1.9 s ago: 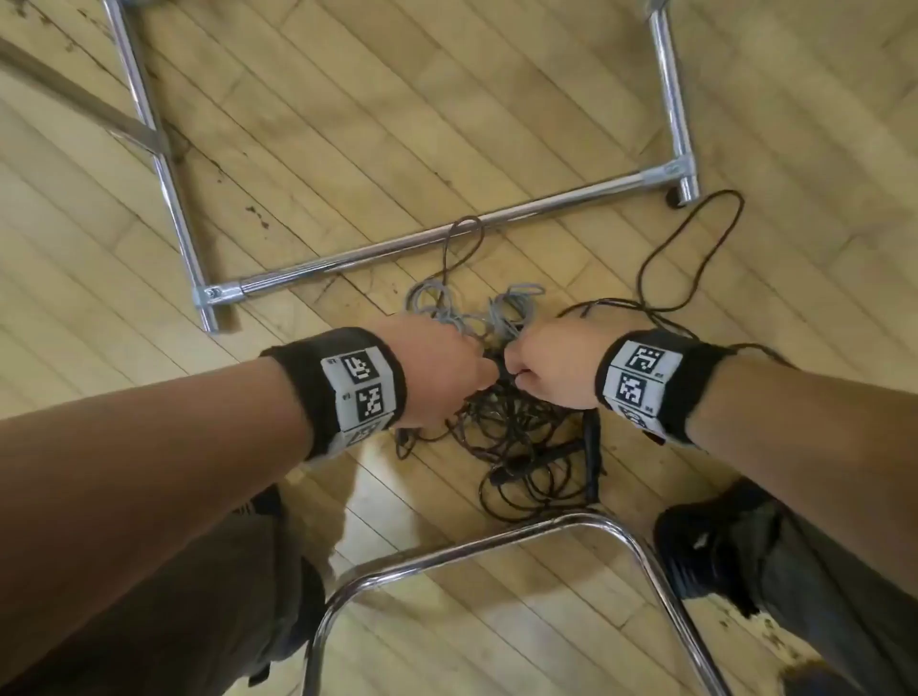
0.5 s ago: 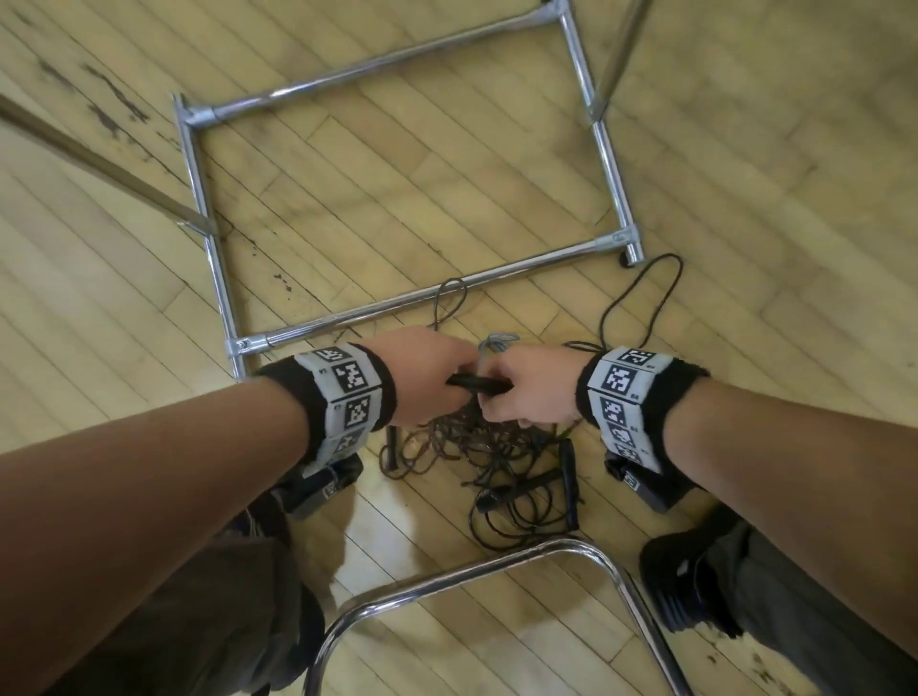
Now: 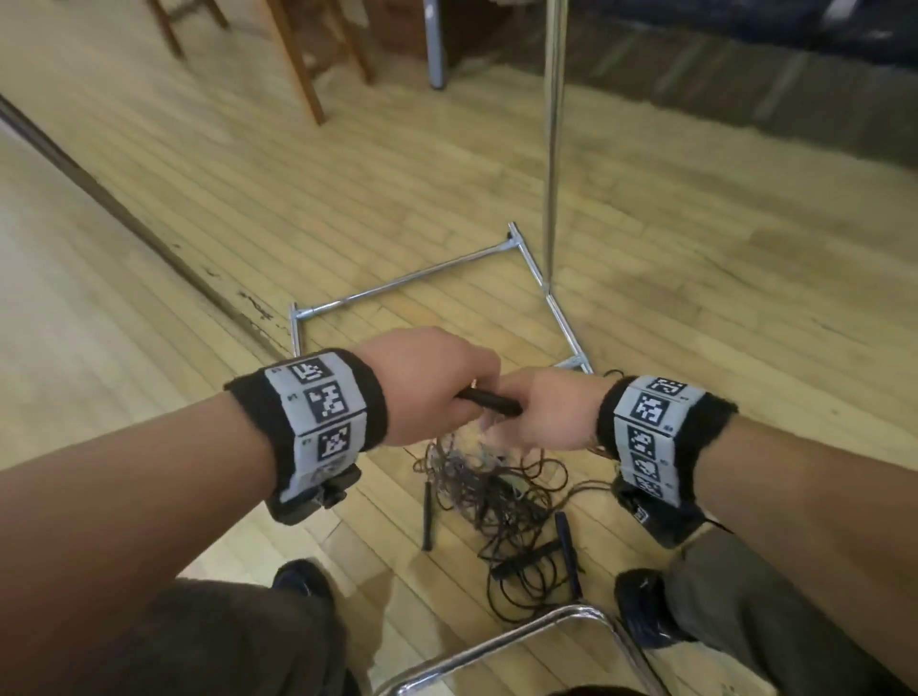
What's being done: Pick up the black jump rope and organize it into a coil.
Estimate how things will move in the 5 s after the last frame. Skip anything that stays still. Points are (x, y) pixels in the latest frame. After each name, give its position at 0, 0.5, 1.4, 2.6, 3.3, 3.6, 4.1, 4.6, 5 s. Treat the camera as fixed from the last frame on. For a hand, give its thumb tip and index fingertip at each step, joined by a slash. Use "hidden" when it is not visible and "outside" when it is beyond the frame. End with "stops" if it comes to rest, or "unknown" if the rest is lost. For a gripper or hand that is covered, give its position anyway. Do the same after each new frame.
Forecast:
black-handled jump rope with dark brown cord: (485, 403) (516, 293) (503, 296) (512, 258) (556, 245) (527, 245) (499, 270) (519, 270) (492, 300)
left hand: (484, 400)/(483, 401) (532, 295)/(538, 275) (504, 298)/(478, 321) (506, 261)/(497, 286) (355, 163)/(364, 172) (462, 249)/(439, 292) (438, 282)/(486, 269) (492, 249)/(478, 280) (384, 210)/(386, 203)
right hand: (489, 438)/(485, 436) (532, 313)/(545, 292) (518, 299)/(516, 318) (512, 261)/(529, 294) (585, 308)/(594, 337) (548, 294)/(553, 318) (524, 281)/(520, 302) (541, 302)/(533, 317) (582, 319)/(577, 336)

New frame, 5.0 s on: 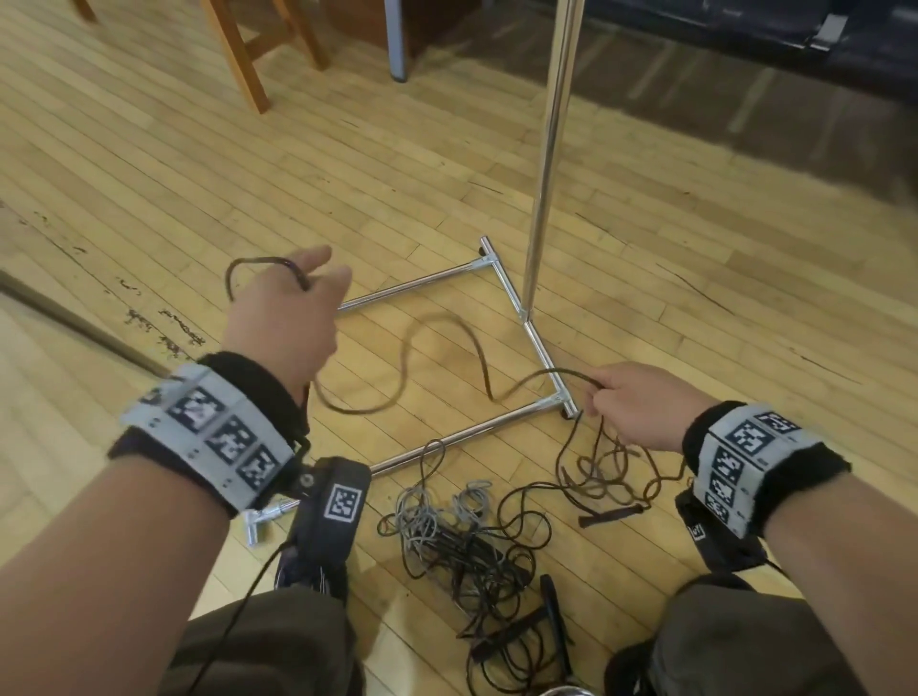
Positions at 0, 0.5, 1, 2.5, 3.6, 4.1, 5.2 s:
black-handled jump rope with dark brown cord: (485, 376) (479, 417) (457, 314) (478, 339) (452, 352) (424, 353) (493, 371)
left hand: (344, 262)/(345, 250) (505, 355)/(481, 387) (319, 243)/(320, 267) (439, 302)/(417, 344) (410, 269)/(406, 298) (416, 299)/(420, 256) (487, 358)/(512, 330)
right hand: (592, 395)/(585, 414) (503, 372)/(513, 404) (580, 368)/(600, 414) (533, 369)/(550, 401) (555, 376)/(571, 405) (531, 357)/(548, 392) (507, 380)/(514, 407)

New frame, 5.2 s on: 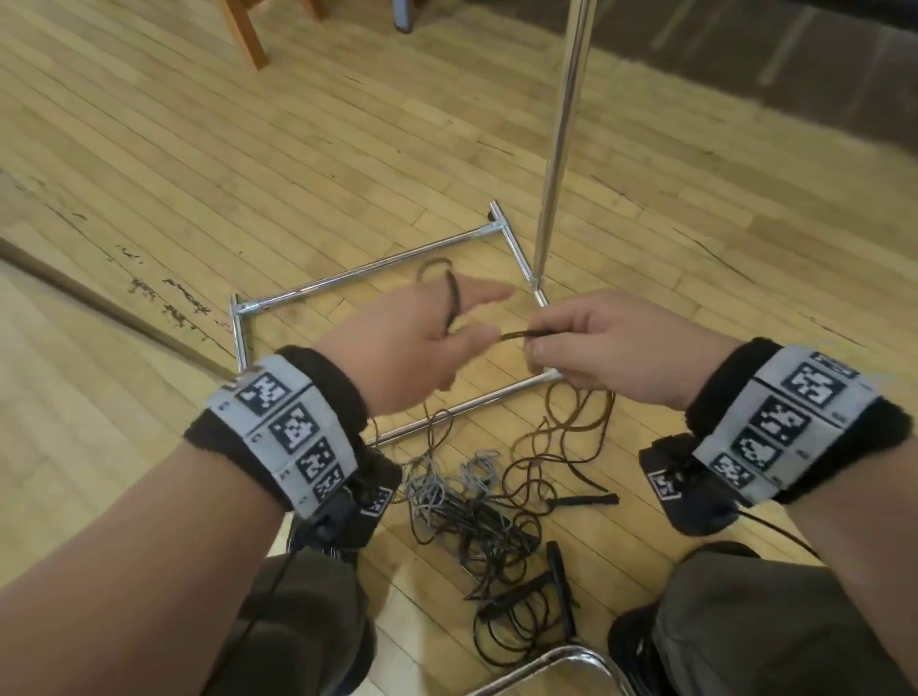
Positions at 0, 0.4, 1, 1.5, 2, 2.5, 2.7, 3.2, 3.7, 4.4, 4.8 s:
black-handled jump rope with dark brown cord: (505, 337) (434, 328) (492, 341) (430, 366) (467, 371) (443, 383) (459, 373) (450, 347) (497, 359) (486, 367) (454, 390)
left hand: (499, 323)/(525, 293) (377, 213)/(367, 262) (523, 334)/(505, 362) (372, 249)/(367, 270) (499, 311)/(461, 356) (410, 293)/(417, 272) (507, 371)/(520, 348) (456, 257)/(453, 303) (491, 274)/(504, 253) (516, 314)/(519, 319) (524, 323)/(514, 325)
right hand: (520, 346)/(526, 375) (592, 309)/(598, 348) (535, 320)/(538, 350) (573, 331)/(593, 364) (531, 348)/(547, 366) (558, 353)/(569, 371) (495, 348)/(504, 364) (539, 318)/(526, 328) (599, 309)/(582, 309) (541, 271)/(523, 278) (514, 280)/(508, 291)

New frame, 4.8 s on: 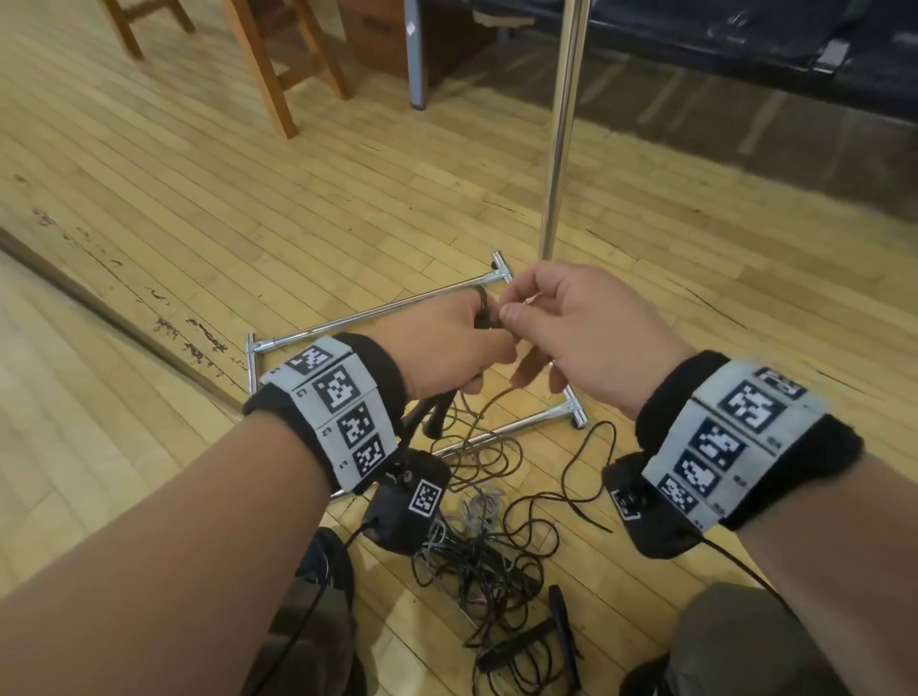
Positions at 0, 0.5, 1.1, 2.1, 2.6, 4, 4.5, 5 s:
black-handled jump rope with dark brown cord: (452, 405) (500, 405) (456, 327) (503, 371) (513, 369) (537, 362) (598, 439) (503, 320)
left hand: (516, 346)/(507, 348) (499, 392)/(532, 405) (432, 274)/(467, 260) (522, 407)/(490, 356) (501, 398)/(487, 394) (528, 375)/(505, 387) (575, 440)/(572, 438) (481, 319)/(477, 334)
right hand: (505, 306)/(500, 316) (521, 370)/(486, 323) (497, 324)/(492, 344) (504, 329)/(493, 358) (548, 347)/(542, 349) (578, 381)/(576, 393) (591, 360)/(592, 370) (568, 348)/(574, 388)

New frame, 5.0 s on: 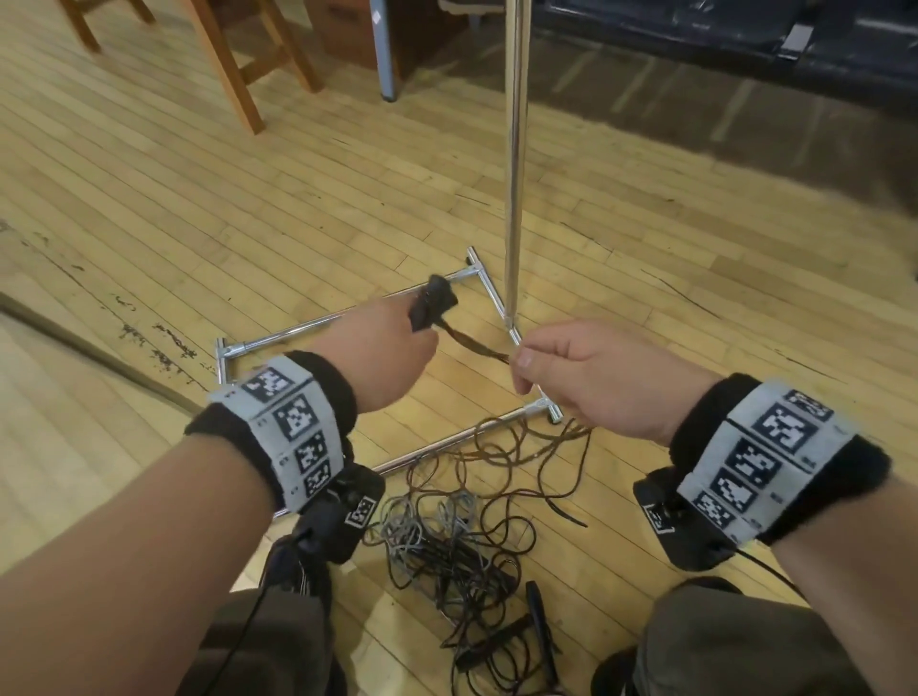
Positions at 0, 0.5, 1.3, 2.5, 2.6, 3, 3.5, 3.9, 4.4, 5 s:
black-handled jump rope with dark brown cord: (452, 327) (538, 437) (525, 456) (502, 431) (508, 448) (507, 401) (490, 304) (500, 312) (488, 300) (544, 428)
left hand: (433, 325)/(428, 342) (521, 445)/(516, 453) (495, 444)/(484, 454) (487, 457)/(482, 463) (491, 474)/(483, 471) (506, 420)/(475, 400) (531, 324)/(526, 311) (530, 351)/(535, 327) (519, 309)/(508, 330) (514, 467)/(519, 428)
right hand: (516, 356)/(523, 396) (529, 354)/(548, 383) (488, 435)/(522, 448) (485, 439)/(505, 421) (484, 461)/(492, 416) (492, 373)/(496, 376) (522, 288)/(513, 308) (530, 307)/(526, 339) (504, 339)/(514, 376) (555, 414)/(536, 410)

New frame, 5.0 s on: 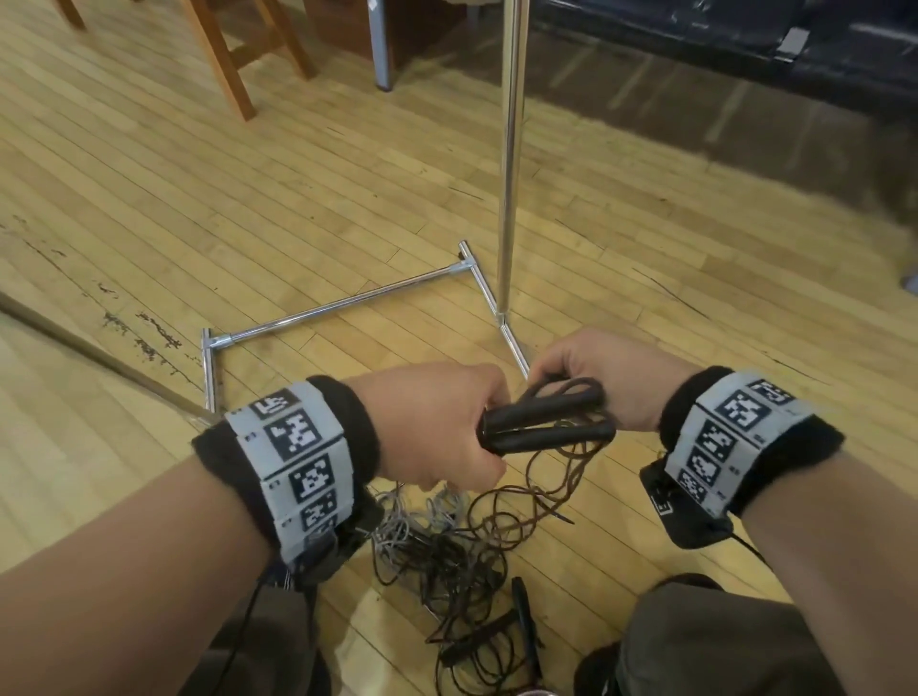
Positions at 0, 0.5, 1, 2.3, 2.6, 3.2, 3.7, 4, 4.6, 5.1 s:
black-handled jump rope with dark brown cord: (534, 426) (481, 443) (440, 353) (443, 320) (508, 447) (475, 352) (462, 330) (453, 321) (524, 440) (483, 385)
left hand: (503, 466)/(508, 427) (451, 479)/(456, 459) (475, 345)/(450, 366) (457, 349)/(461, 336) (484, 489)/(485, 470) (478, 385)/(470, 377) (482, 306)/(475, 330) (463, 301)/(472, 321) (508, 482)/(502, 462) (479, 404)/(472, 411)
right hand: (545, 412)/(526, 408) (473, 408)/(489, 414) (462, 384)/(487, 418) (482, 382)/(496, 412) (534, 412)/(526, 429) (491, 380)/(496, 399) (490, 381)/(502, 405) (498, 364)/(507, 390) (526, 389)/(522, 409) (491, 393)/(517, 418)

